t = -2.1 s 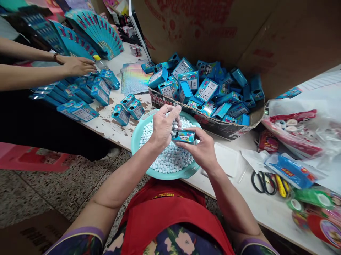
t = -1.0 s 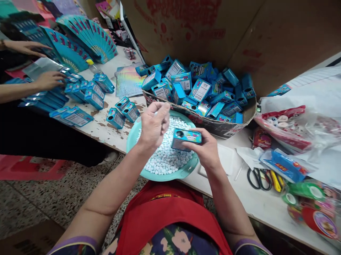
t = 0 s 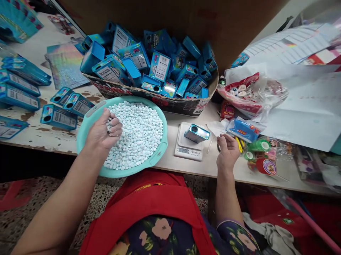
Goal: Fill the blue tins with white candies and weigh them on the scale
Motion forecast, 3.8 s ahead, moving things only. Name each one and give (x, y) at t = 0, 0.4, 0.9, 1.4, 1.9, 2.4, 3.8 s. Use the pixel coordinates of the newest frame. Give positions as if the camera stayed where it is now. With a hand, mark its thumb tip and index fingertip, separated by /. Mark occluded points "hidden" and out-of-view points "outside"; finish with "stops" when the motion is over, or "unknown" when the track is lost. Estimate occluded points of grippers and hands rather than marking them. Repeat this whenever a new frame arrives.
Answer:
blue candy tin: (197, 134) (197, 134) (197, 134) (167, 136) (163, 133) (199, 134) (197, 133)
left hand: (108, 110)/(112, 116) (117, 114)/(121, 118) (119, 108)/(122, 118) (143, 86)/(149, 114) (142, 83)/(147, 108) (137, 127)/(136, 125) (141, 128)/(140, 126)
right hand: (221, 136)/(224, 134) (209, 140)/(217, 132) (194, 136)/(202, 129) (158, 143)/(164, 132) (154, 140)/(162, 130) (195, 135)/(202, 131) (196, 139)/(204, 131)

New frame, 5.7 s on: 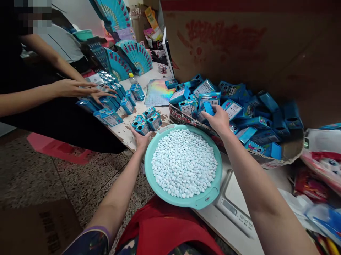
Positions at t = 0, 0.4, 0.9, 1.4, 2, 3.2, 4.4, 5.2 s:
blue candy tin: hidden (139, 115) (138, 107) stops
blue candy tin: (208, 110) (208, 111) (217, 112) (271, 179) (253, 209) (204, 167) (201, 165) (223, 174)
blue candy tin: (149, 113) (149, 109) (149, 104) stops
blue candy tin: (155, 121) (157, 115) (156, 112) stops
right hand: (201, 113)/(209, 107) (203, 115)/(210, 108) (216, 113)/(223, 108) (264, 188)/(269, 176) (253, 212)/(251, 199) (193, 165)/(198, 156) (191, 165)/(197, 155) (214, 172)/(224, 160)

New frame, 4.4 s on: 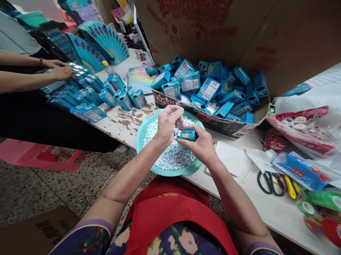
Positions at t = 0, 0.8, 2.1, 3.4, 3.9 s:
blue candy tin: (185, 135) (204, 139) (185, 132) (233, 144) (240, 157)
left hand: (185, 109)/(181, 112) (186, 139)/(185, 138) (180, 97)/(176, 112) (187, 140)/(185, 135) (180, 128)/(178, 131)
right hand: (177, 138)/(182, 129) (197, 139)/(205, 129) (176, 135)/(182, 126) (224, 147)/(233, 139) (244, 162)/(247, 152)

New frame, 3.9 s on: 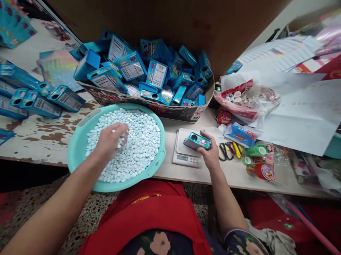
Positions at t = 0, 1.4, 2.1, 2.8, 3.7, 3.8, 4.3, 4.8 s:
blue candy tin: (197, 142) (196, 144) (163, 149) (136, 144) (198, 141) stops
blue candy tin: (149, 92) (149, 92) (149, 92) (149, 92) (149, 92) (154, 98) (150, 86) (206, 133)
left hand: (129, 129)/(128, 133) (127, 126)/(127, 130) (114, 95)/(123, 121) (120, 102)/(122, 123) (146, 97)/(151, 91) (150, 101)/(155, 93) (144, 90)/(141, 74) (197, 125)/(189, 117)
right hand: (200, 146)/(203, 135) (200, 139)/(198, 139) (161, 151)/(171, 137) (131, 149)/(140, 135) (195, 142)/(202, 137) (195, 142)/(202, 135) (217, 142)/(224, 137) (198, 140)/(212, 126)

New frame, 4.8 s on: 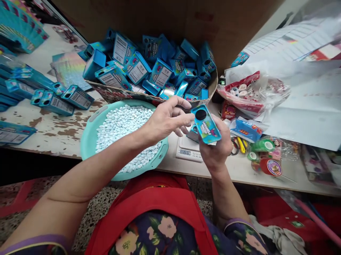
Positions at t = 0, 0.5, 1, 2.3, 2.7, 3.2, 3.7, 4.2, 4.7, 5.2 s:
blue candy tin: (193, 132) (198, 133) (192, 145) (166, 126) (163, 123) (64, 102) (54, 110) (51, 119) stops
blue candy tin: (206, 125) (239, 160) (221, 161) (221, 161) (221, 161) (221, 161) (229, 161) (206, 142) (159, 146) (142, 126)
left hand: (196, 117)/(189, 109) (193, 138)/(199, 125) (188, 143)/(188, 132) (132, 118)/(139, 115) (137, 124)/(141, 115) (73, 109)/(48, 108) (80, 118)/(94, 118) (140, 127)/(133, 126) (132, 116)/(132, 120) (110, 93)/(113, 98)
right hand: (198, 132)/(212, 117) (229, 156)/(238, 157) (195, 151)/(202, 139) (165, 132)/(169, 120) (164, 128)/(169, 115) (202, 132)/(216, 118) (225, 158)/(245, 159) (210, 138)/(215, 133) (147, 139)/(155, 131) (131, 132)/(133, 119)

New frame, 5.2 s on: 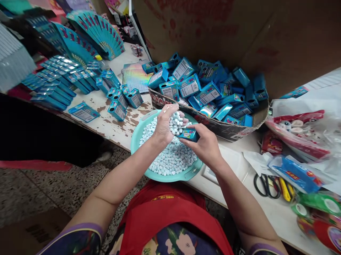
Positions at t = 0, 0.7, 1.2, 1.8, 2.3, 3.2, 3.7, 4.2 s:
blue candy tin: (188, 135) (187, 138) (186, 136) (187, 136) (201, 141) (184, 137) (181, 137) (180, 138)
left hand: (180, 105)/(177, 108) (185, 104)/(180, 109) (189, 104)/(182, 106) (191, 101)/(182, 125) (183, 131)/(181, 129) (176, 102)/(171, 109) (176, 100)/(170, 115) (181, 96)/(175, 115)
right hand: (180, 139)/(184, 128) (178, 139)/(183, 129) (179, 140)/(184, 129) (179, 139)/(185, 129) (195, 145)/(203, 134) (175, 141)/(181, 131) stops

